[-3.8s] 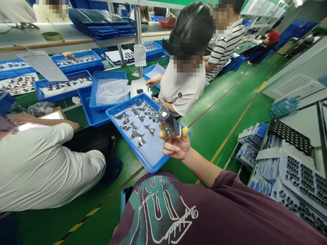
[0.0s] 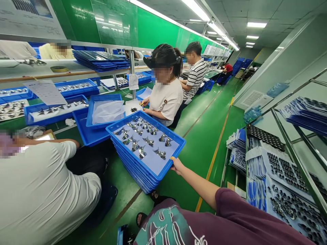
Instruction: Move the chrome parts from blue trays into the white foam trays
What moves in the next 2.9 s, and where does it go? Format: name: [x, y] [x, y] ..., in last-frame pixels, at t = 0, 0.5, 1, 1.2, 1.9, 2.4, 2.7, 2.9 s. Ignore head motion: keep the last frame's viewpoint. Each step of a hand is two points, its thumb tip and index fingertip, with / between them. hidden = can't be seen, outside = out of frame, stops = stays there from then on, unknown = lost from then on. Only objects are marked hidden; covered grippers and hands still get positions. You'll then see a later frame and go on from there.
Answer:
stack of blue trays with chrome parts: [145, 146] [141, 150] [140, 141] stops
light blue plastic dolly with red dots: hidden hidden [136, 232] [137, 234] [173, 223] [165, 232] [167, 215] [167, 212]

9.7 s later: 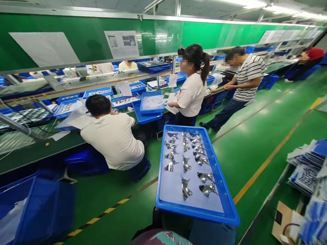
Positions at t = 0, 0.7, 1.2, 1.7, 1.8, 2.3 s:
stack of blue trays with chrome parts: [190, 174] [190, 174] [190, 174] [190, 174] [190, 174] [188, 166]

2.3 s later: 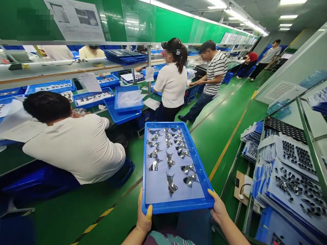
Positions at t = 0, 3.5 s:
stack of blue trays with chrome parts: [173, 167] [167, 145]
left hand: [148, 205]/[141, 189] [151, 171]/[145, 158]
right hand: [206, 190]/[205, 188] [201, 165]/[202, 164]

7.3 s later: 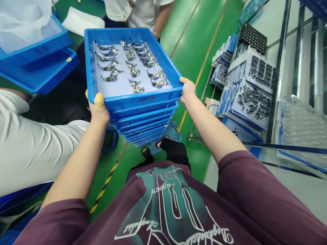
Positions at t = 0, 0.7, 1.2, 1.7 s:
stack of blue trays with chrome parts: [134, 82] [134, 80] [131, 77] [134, 92]

